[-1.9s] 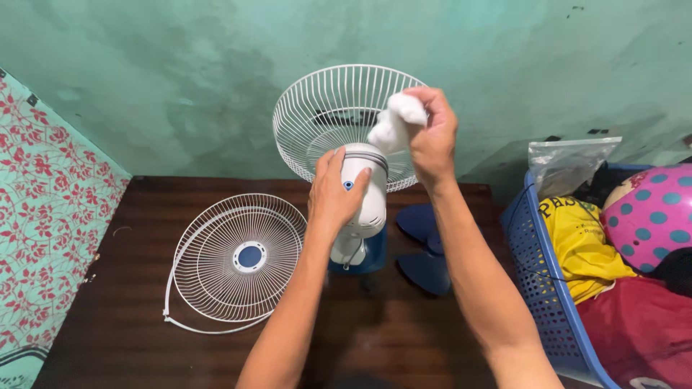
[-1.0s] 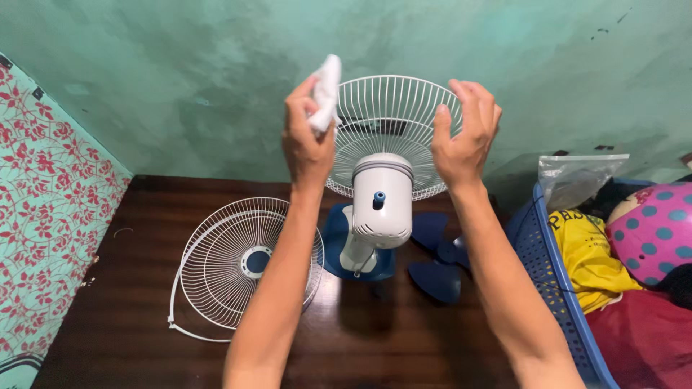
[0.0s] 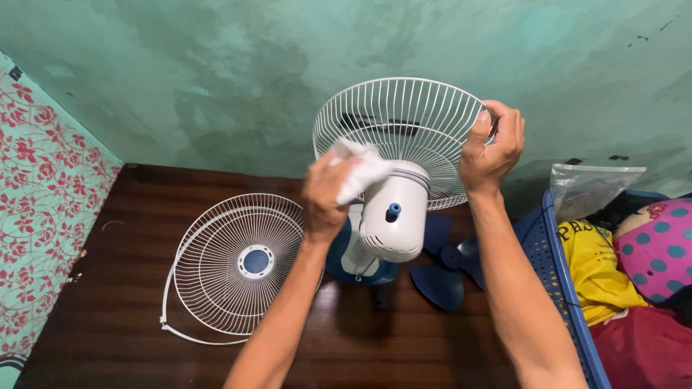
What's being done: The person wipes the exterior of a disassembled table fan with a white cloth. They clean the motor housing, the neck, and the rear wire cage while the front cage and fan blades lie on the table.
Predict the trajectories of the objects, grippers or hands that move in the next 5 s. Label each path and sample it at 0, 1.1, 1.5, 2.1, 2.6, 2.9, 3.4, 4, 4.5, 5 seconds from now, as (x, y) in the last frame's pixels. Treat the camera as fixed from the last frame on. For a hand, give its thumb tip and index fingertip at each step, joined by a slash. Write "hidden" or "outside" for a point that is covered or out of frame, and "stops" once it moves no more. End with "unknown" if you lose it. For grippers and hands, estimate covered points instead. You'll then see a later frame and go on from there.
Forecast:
white cloth: (360, 170) (322, 100) (354, 172) (323, 166) (322, 121) (332, 157) (368, 158) (330, 183) (322, 143) (324, 165)
left hand: (348, 176)/(350, 156) (327, 138)/(341, 92) (346, 194)/(360, 162) (324, 179)/(321, 162) (322, 143)/(319, 117) (333, 168)/(326, 146) (361, 174)/(372, 154) (319, 189)/(318, 178) (329, 164)/(316, 132) (327, 176)/(327, 165)
right hand: (483, 112)/(483, 107) (487, 109)/(485, 104) (483, 107)/(484, 101) (387, 197)/(383, 182) (390, 196)/(383, 203) stops

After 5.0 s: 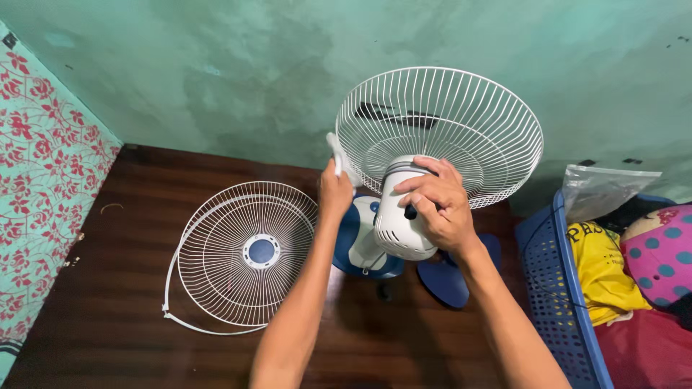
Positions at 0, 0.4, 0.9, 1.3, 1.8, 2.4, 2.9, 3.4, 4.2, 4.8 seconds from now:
white cloth: (339, 157) (367, 155) (405, 184) (521, 124) (471, 129) (482, 175) (532, 147) (473, 207) (467, 217) (322, 123)
white and blue table fan with rear cage: (410, 196) (410, 199) (420, 212) (420, 212) (416, 207) (431, 203) (441, 212) (448, 208) (451, 210) (438, 206)
left hand: (342, 169)/(342, 157) (362, 159)/(365, 149) (390, 190)/(396, 178) (376, 167)/(382, 148) (392, 90)/(385, 70) (387, 100)/(362, 93) (429, 101)/(404, 84) (422, 96)/(392, 83) (411, 116)/(380, 72) (312, 119)/(306, 123)
right hand: (412, 197)/(404, 204) (415, 196)/(406, 205) (430, 198)/(434, 147) (527, 138)/(533, 109) (453, 167)/(453, 137) (461, 183)/(466, 175) (517, 168)/(526, 146) (470, 215)/(465, 206) (476, 221)/(477, 211) (449, 147)/(462, 122)

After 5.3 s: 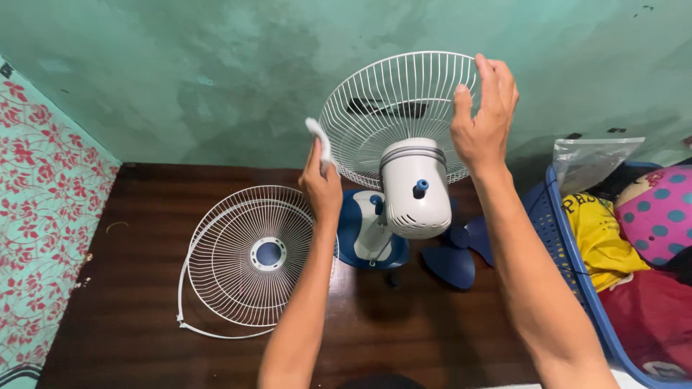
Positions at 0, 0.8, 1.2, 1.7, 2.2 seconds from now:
white cloth: (319, 144) (348, 175) (405, 128) (439, 153) (456, 160)
left hand: (326, 163)/(316, 137) (347, 172)/(345, 179) (404, 123)/(397, 119) (428, 154)/(441, 134) (448, 172)/(450, 141)
right hand: (463, 90)/(480, 59) (456, 92)/(476, 59) (454, 101)/(473, 66) (463, 152)/(441, 125) (470, 151)/(451, 142)

